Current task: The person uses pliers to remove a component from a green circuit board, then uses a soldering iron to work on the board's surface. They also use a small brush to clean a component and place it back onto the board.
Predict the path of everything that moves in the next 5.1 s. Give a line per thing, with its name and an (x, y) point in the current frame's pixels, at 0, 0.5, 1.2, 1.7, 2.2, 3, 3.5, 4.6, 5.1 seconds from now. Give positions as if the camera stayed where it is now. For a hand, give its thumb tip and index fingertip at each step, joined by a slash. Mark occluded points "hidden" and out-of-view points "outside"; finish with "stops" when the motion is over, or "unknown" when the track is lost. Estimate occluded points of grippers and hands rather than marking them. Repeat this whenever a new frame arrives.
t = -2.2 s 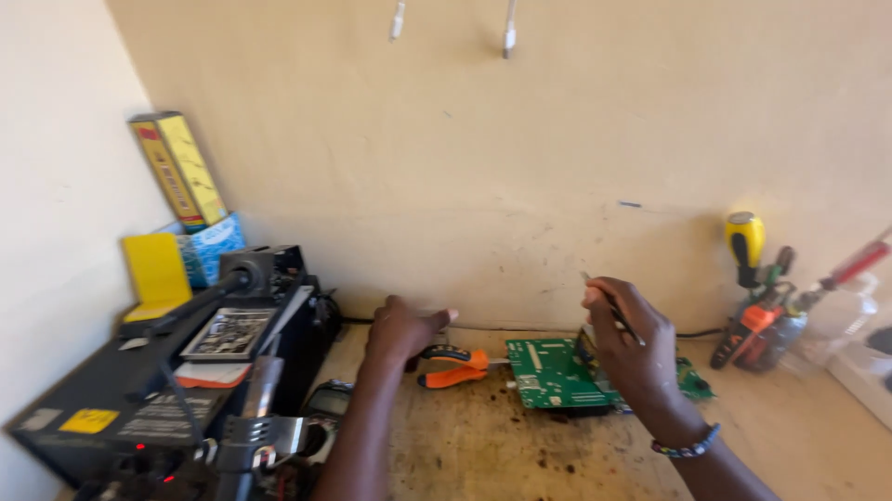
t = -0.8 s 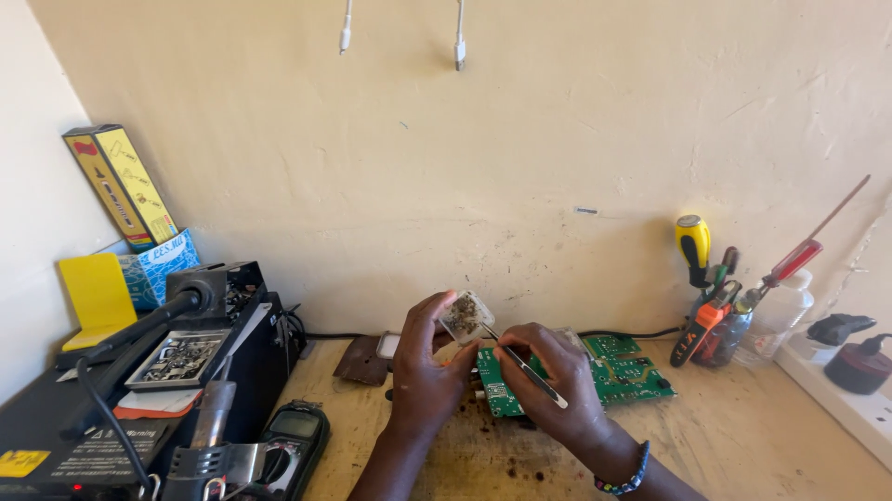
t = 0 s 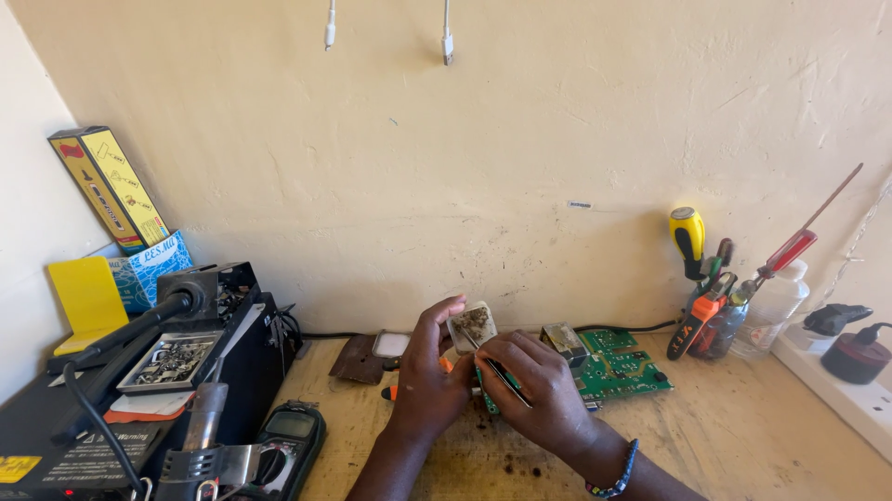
small clear plastic flux container: (471, 327) (478, 328) (478, 330) (479, 330) (477, 329) (476, 329) (475, 330) (460, 318) (335, 311)
metal tweezers: (498, 370) (502, 377) (502, 379) (503, 379) (503, 377) (503, 380) (502, 379) (530, 364) (531, 314)
left hand: (472, 353)/(463, 305) (476, 354)/(470, 305) (475, 355)/(473, 309) (476, 357)/(472, 312) (480, 356)/(471, 309) (478, 355)/(467, 311) (479, 354)/(468, 312) (465, 343)/(443, 301) (355, 320)/(313, 302)
right hand: (480, 363)/(477, 354) (481, 359)/(476, 354) (483, 358)/(476, 358) (482, 360)/(475, 354) (483, 358)/(476, 353) (480, 362)/(475, 360) (480, 363)/(473, 362) (496, 353)/(491, 340) (554, 332)/(535, 325)

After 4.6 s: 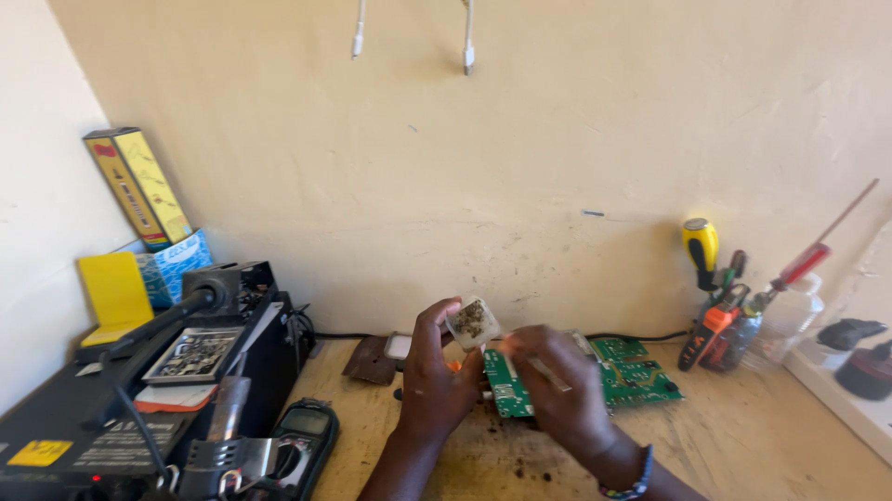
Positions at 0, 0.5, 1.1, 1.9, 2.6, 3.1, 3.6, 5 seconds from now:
small clear plastic flux container: (472, 321) (348, 311) (360, 337) (357, 341) stops
metal tweezers: (541, 369) (542, 319) (521, 380) (517, 388) (525, 390) (528, 390) (529, 394) (517, 393)
left hand: (477, 346)/(456, 304) (368, 321)/(328, 302) (380, 344)/(341, 326) (403, 320)/(408, 306) (407, 322)/(413, 307) (408, 322)/(415, 310) (415, 326)/(424, 311) (417, 327)/(425, 313)
right hand: (508, 357)/(503, 343) (566, 338)/(546, 330) (559, 387)/(526, 376) (551, 399)/(522, 386) (555, 402)/(542, 401) (557, 400)/(540, 393) (560, 403)/(541, 397) (534, 402)/(521, 394)

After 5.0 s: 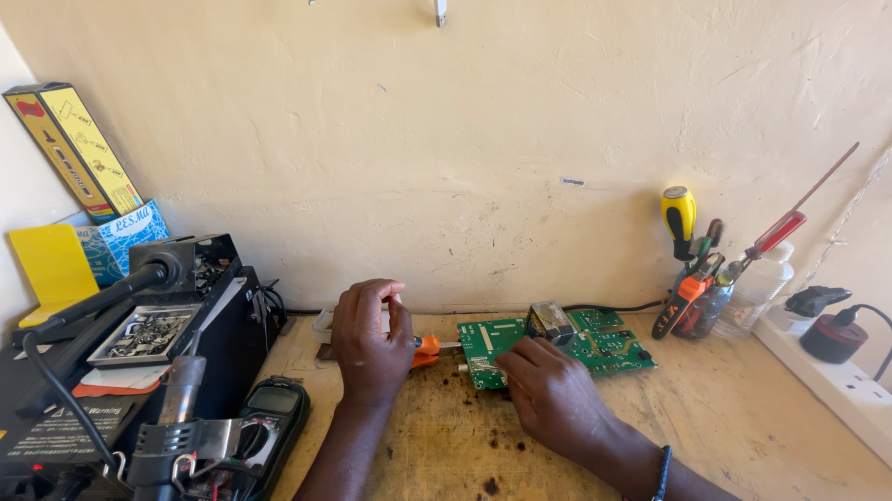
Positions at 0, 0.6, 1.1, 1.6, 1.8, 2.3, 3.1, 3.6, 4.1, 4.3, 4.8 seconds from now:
right hand: (511, 374)/(498, 367) (515, 377)/(499, 371) (506, 372)/(493, 363) (502, 375)/(486, 361) (509, 372)/(490, 360) (508, 374)/(492, 364) (527, 372)/(496, 360) (530, 371)/(494, 362) (527, 379)/(497, 368) (524, 377)/(497, 369) (513, 373)/(492, 364)

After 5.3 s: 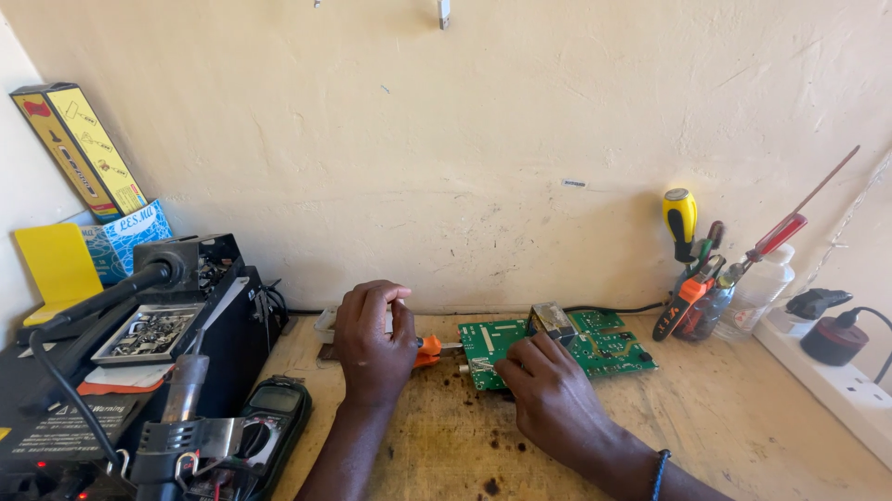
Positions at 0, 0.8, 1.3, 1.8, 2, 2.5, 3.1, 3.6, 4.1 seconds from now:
right hand: (516, 375)/(496, 367) (514, 374)/(496, 368) (523, 376)/(501, 371) (530, 381)/(504, 374) (535, 374)/(512, 363) (532, 376)/(505, 366) (543, 376)/(513, 362) (520, 372)/(501, 361) (529, 369)/(512, 366)

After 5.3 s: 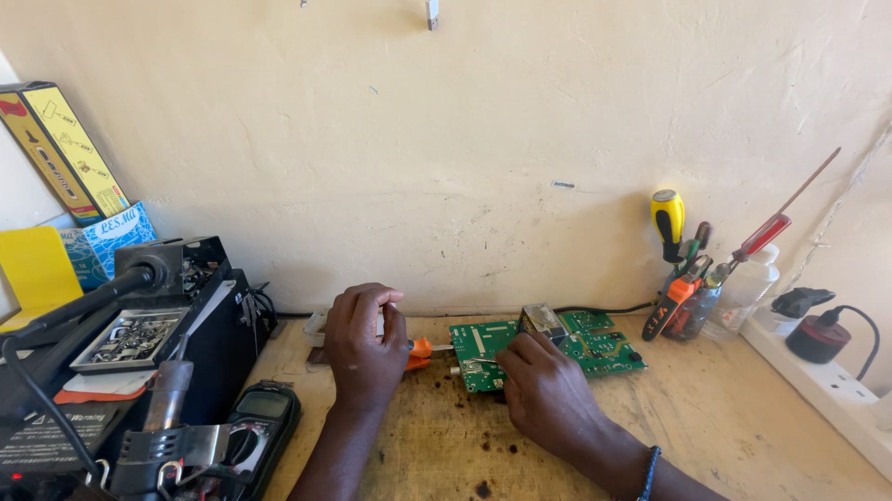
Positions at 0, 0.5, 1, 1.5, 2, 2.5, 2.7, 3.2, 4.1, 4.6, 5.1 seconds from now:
right hand: (514, 374)/(500, 366) (516, 373)/(499, 366) (518, 377)/(501, 365) (516, 372)/(501, 364) (519, 376)/(502, 366) (527, 374)/(511, 372) (524, 376)/(510, 372) (527, 383)/(512, 380) (515, 373)/(497, 364) (526, 380)/(503, 376) (527, 387)/(501, 374)

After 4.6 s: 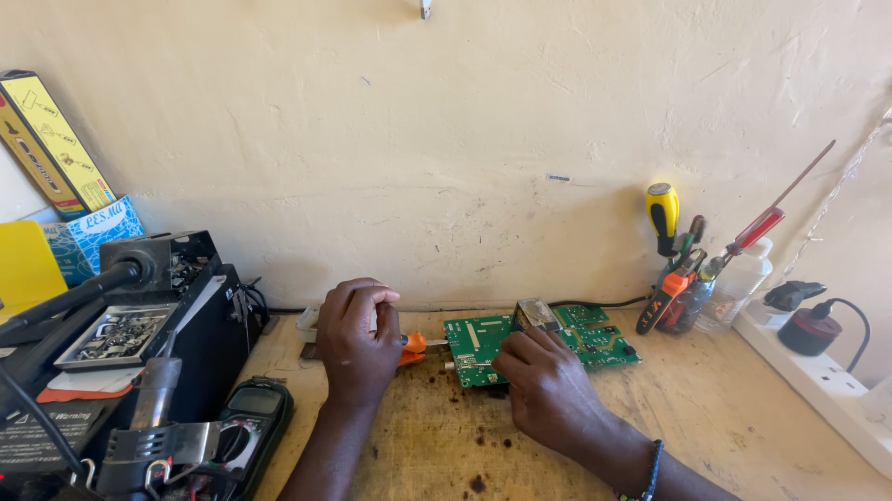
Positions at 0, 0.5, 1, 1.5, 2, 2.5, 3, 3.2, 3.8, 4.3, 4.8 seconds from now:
right hand: (521, 374)/(498, 371) (522, 381)/(496, 369) (526, 380)/(503, 372) (526, 381)/(498, 366) (524, 385)/(497, 364) (503, 368)/(496, 372) (508, 373)/(503, 377) (511, 369)/(509, 378) (504, 371)/(495, 370) (502, 369)/(492, 364) (502, 377)/(491, 369)

